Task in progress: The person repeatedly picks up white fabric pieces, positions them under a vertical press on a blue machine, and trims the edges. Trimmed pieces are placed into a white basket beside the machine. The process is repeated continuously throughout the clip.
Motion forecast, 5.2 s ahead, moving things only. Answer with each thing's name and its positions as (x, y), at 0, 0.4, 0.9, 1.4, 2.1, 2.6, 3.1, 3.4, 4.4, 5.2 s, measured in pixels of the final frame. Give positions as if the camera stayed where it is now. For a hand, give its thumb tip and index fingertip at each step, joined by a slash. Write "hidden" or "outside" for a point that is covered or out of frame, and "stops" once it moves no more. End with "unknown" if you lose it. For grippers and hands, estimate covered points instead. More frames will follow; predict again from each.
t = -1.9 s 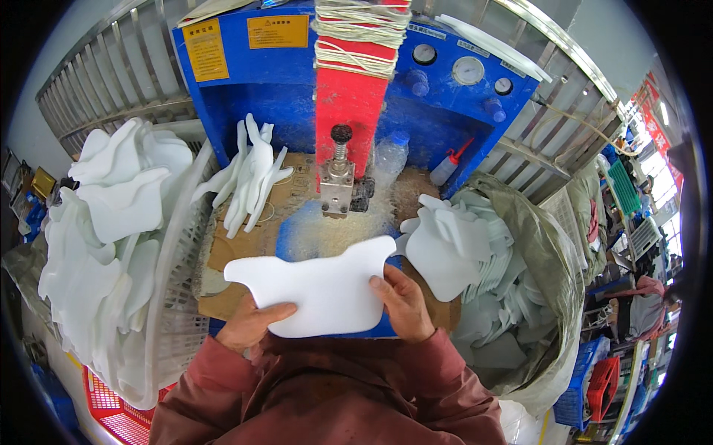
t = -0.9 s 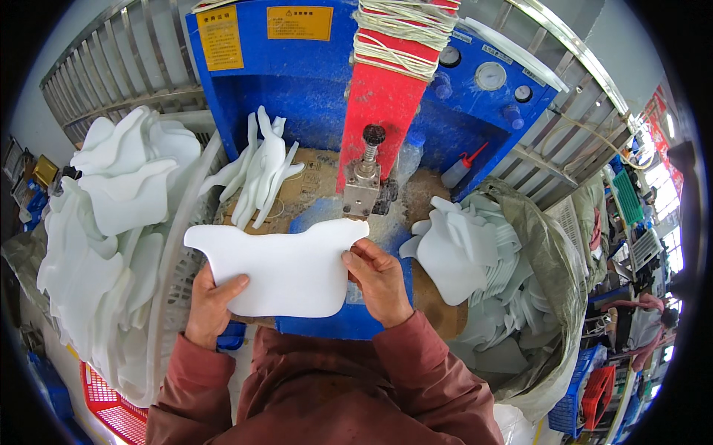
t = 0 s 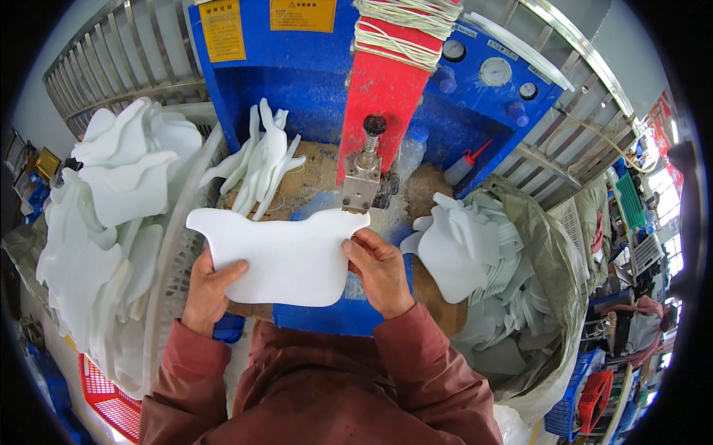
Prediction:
wide white foam panel: (282, 259) (285, 258) (300, 253) (326, 249) (355, 245) (346, 241) (369, 253) (381, 261) (412, 277) (363, 296)
left hand: (244, 265)/(242, 238) (247, 263)/(245, 235) (264, 255)/(262, 225) (288, 252)/(290, 225) (320, 243)/(322, 221) (302, 236)/(304, 206) (325, 251)/(328, 221) (341, 258)/(343, 225) (375, 271)/(378, 243) (267, 198)/(260, 181)
right hand: (346, 244)/(338, 231) (349, 245)/(342, 231) (368, 241)/(361, 228) (392, 240)/(387, 227) (422, 232)/(417, 220) (412, 229)/(407, 216) (436, 245)/(431, 232) (447, 255)/(444, 243) (470, 277)/(469, 266) (432, 302)/(428, 296)

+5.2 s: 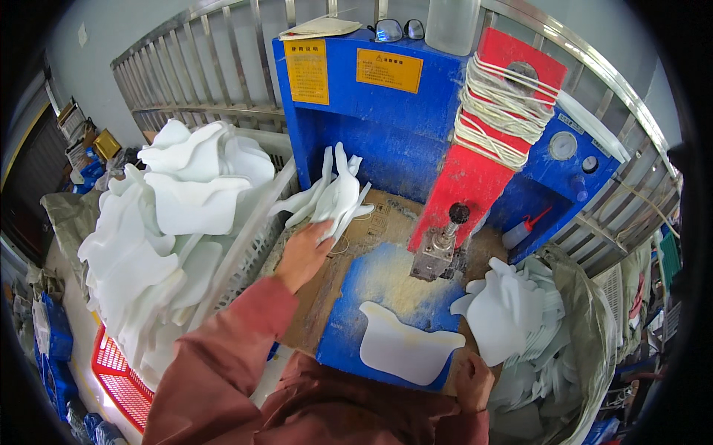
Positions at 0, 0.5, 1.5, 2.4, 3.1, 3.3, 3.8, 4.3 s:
wide white foam panel: (405, 350) (405, 350) (405, 350) (400, 353) (387, 360) stops
narrow curved white foam strip: (342, 195) (321, 180) (401, 365) (422, 366) (404, 346) (405, 343) (404, 338) (401, 335)
left hand: (332, 242)/(327, 224) (318, 185)/(315, 189) (360, 344)/(378, 323) (367, 361)/(356, 335) (346, 328)/(348, 318) stops
right hand: (469, 363)/(467, 357) (467, 373)/(465, 364) (400, 392)/(411, 359) (418, 394)/(430, 371) (407, 376)/(406, 352) (409, 368)/(407, 346) (411, 362)/(407, 342) (410, 359)/(407, 339)

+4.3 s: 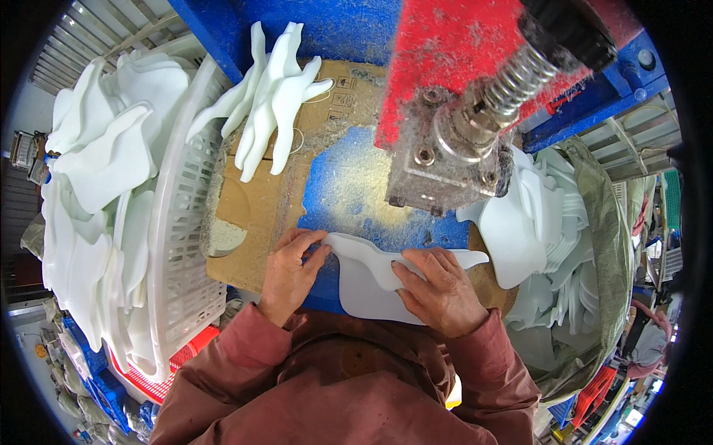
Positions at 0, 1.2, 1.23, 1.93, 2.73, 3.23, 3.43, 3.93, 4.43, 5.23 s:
narrow curved white foam strip: (392, 268) (392, 263) (391, 263) (402, 267) (406, 265) (404, 263) stops
left hand: (323, 249)/(322, 234) (327, 243)/(323, 238) (327, 243)/(323, 237) (375, 260)/(386, 244) (392, 271)/(403, 248) (425, 265)/(434, 251) (424, 265)/(432, 253) (424, 263)/(430, 250) (423, 260)/(430, 248) (431, 260)/(431, 255)
right hand: (408, 291)/(401, 267) (399, 283)/(395, 261) (399, 282)/(395, 262) (448, 277)/(447, 263) (457, 259)/(458, 251) (458, 262)/(459, 253) (462, 260)/(464, 250) (470, 262)/(472, 254) (466, 254)/(468, 251) (465, 252)/(470, 247)

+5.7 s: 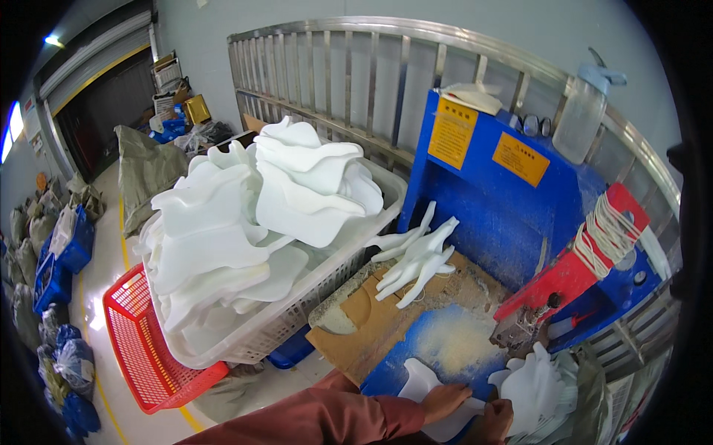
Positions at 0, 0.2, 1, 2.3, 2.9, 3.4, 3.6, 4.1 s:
wide white foam panel: (429, 398) (429, 398) (439, 414) (427, 399) (441, 407) (434, 413) (432, 413) (432, 404)
narrow curved white foam strip: (447, 394) (450, 390) (452, 387) (404, 388) (420, 406) (417, 414) (416, 414) (417, 403)
left hand: (461, 400)/(467, 395) (462, 399)/(468, 393) (452, 400)/(469, 384) (400, 406)/(411, 391) (407, 424)/(418, 409) (407, 423)/(416, 413) (407, 426)/(413, 415) (402, 419)/(410, 412)
right hand: (488, 405)/(491, 406) (486, 403)/(486, 405) (479, 415)/(483, 406) outside (416, 429)/(427, 425) (417, 428)/(421, 426) (410, 432)/(416, 431) (401, 430)/(420, 425)

